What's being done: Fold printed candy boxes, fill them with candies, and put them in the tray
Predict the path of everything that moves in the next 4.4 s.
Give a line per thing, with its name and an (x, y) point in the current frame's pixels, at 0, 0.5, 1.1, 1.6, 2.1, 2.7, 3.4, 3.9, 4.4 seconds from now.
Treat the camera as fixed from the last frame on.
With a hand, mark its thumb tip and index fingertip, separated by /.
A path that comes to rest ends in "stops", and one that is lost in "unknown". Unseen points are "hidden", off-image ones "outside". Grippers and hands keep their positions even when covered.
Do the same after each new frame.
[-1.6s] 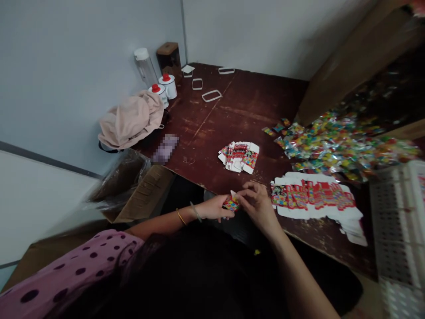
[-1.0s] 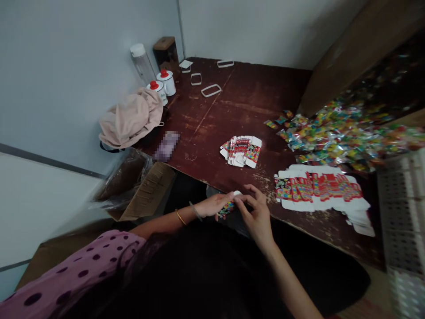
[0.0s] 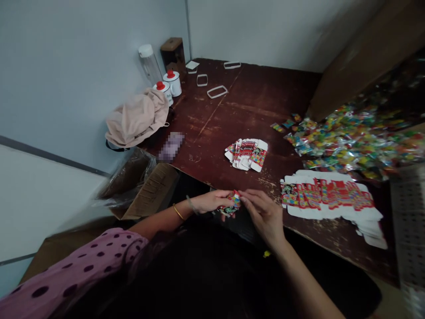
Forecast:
red printed candy box: (230, 205) (230, 201) (234, 194) (204, 148) (200, 153) stops
red printed candy box: hidden hidden (257, 154) (259, 154) (241, 186) (240, 198) (231, 233) (225, 232) (228, 230)
left hand: (237, 206)/(243, 204) (235, 201)/(239, 202) (240, 197)/(245, 196) (205, 152)/(204, 147) (251, 194)/(249, 192) (252, 198)/(243, 200) (233, 222)/(235, 212) (223, 217)/(232, 220) (222, 214)/(224, 211)
right hand: (243, 197)/(238, 193) (242, 194)/(237, 192) (245, 189)/(239, 184) (254, 165)/(258, 156) (239, 195)/(237, 185) (251, 193)/(255, 184) (235, 229)/(232, 228) (227, 220)/(221, 219) (223, 231)/(221, 214)

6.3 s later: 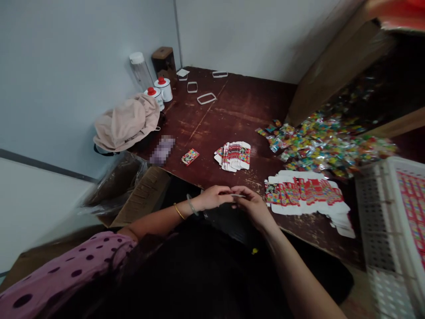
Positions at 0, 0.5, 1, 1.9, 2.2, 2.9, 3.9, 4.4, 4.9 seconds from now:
red printed candy box: (233, 198) (219, 200) (216, 195) (221, 191) (215, 185) (197, 162) stops
red printed candy box: hidden hidden hidden hidden (241, 156) (243, 154) (243, 172) (223, 199) (228, 205)
left hand: (233, 195)/(235, 197) (226, 202)/(229, 198) (221, 199)/(225, 196) (216, 186)/(218, 182) (195, 160)/(194, 155) (192, 159)/(188, 151) (231, 175)/(235, 179) (235, 207)/(234, 201) (233, 205)/(229, 197)
right hand: (233, 196)/(232, 191) (230, 191)/(223, 189) (224, 189)/(220, 186) (221, 186)/(222, 178) (215, 176)/(216, 173) (235, 164)/(236, 156) (240, 174)/(237, 172) (226, 195)/(225, 195) (234, 202)/(241, 194)

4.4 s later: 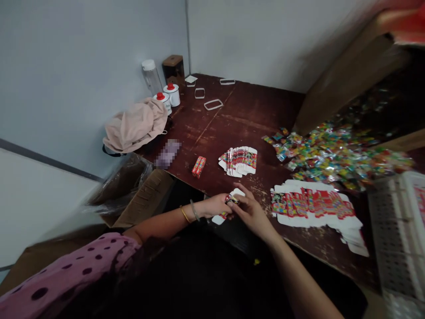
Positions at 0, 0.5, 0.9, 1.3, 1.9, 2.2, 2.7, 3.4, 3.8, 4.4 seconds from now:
red printed candy box: (228, 206) (233, 213) (228, 244) (223, 248) (220, 238) (232, 219) (234, 193) (232, 203) (226, 201) (227, 201)
small wrapped candy: hidden hidden hidden hidden hidden hidden (271, 168) (238, 189) (230, 189) hidden
left hand: (240, 215)/(238, 209) (238, 213)/(233, 205) (229, 242)/(234, 231) (232, 233)/(235, 235) (231, 230)/(231, 224) (232, 233)/(232, 223) (243, 197)/(240, 198) (244, 205)/(241, 203) (233, 193)/(237, 196) (228, 187)/(236, 201)
right hand: (231, 202)/(229, 202) (238, 210)/(246, 202) (239, 232)/(236, 233) (231, 236)/(230, 240) (227, 241)/(227, 222) (247, 208)/(241, 203) (272, 167)/(271, 165) (244, 194)/(240, 191) (241, 194)/(234, 192) (239, 195)/(233, 192)

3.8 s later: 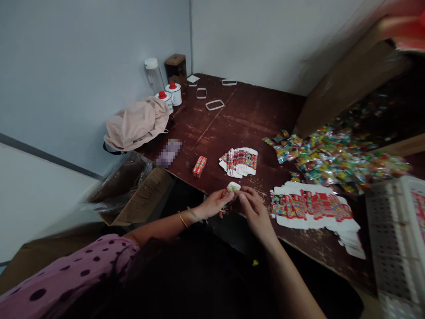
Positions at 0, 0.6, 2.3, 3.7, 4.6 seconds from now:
red printed candy box: (227, 200) (227, 201) (206, 167) stops
red printed candy box: hidden (251, 160) (251, 160) (237, 217) (230, 250)
left hand: (234, 193)/(238, 196) (229, 187)/(236, 201) (198, 173)/(200, 164) (244, 232)/(242, 228) (231, 237)/(233, 229)
right hand: (242, 194)/(235, 192) (240, 195)/(234, 192) (248, 166)/(250, 158) (240, 213)/(239, 217) (233, 241)/(230, 239)

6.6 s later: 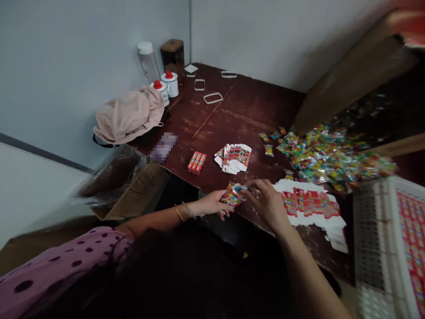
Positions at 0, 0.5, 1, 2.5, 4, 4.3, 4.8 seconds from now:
red printed candy box: (230, 198) (220, 209) (212, 211) (202, 162) stops
red printed candy box: hidden hidden hidden (241, 156) (242, 152) (254, 161) (230, 182)
left hand: (237, 209)/(238, 199) (224, 196)/(229, 208) (221, 204)/(227, 208) (194, 173)/(190, 157) (229, 197)/(236, 191) (232, 182)/(233, 171) (233, 188)/(234, 181)
right hand: (241, 189)/(241, 185) (234, 205)/(229, 200) (225, 208)/(218, 202) (227, 184)/(226, 179) (236, 159)/(244, 154) (242, 172)/(252, 162) (224, 188)/(231, 174)

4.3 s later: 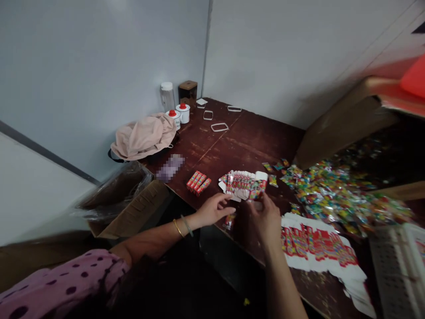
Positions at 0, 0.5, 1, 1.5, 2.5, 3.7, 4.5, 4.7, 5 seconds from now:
red printed candy box: (257, 191) (233, 210) (245, 205) (248, 205) (254, 192) (251, 185) (236, 225) (223, 239) (222, 256)
flat printed candy box blank: hidden hidden hidden hidden hidden (281, 201) (236, 183) stops
left hand: (235, 210)/(236, 198) (236, 217)/(237, 208) (250, 223)/(252, 206) (256, 225)/(255, 207) (260, 200)/(266, 190) (256, 187)/(257, 188) (234, 232)/(240, 232) (223, 252)/(230, 249) (231, 271)/(229, 264)
right hand: (246, 200)/(256, 191) (227, 216)/(235, 201) (244, 208)/(247, 198) (250, 206)/(251, 194) (260, 191)/(257, 182) (296, 195)/(283, 187) (241, 224)/(242, 215) unknown

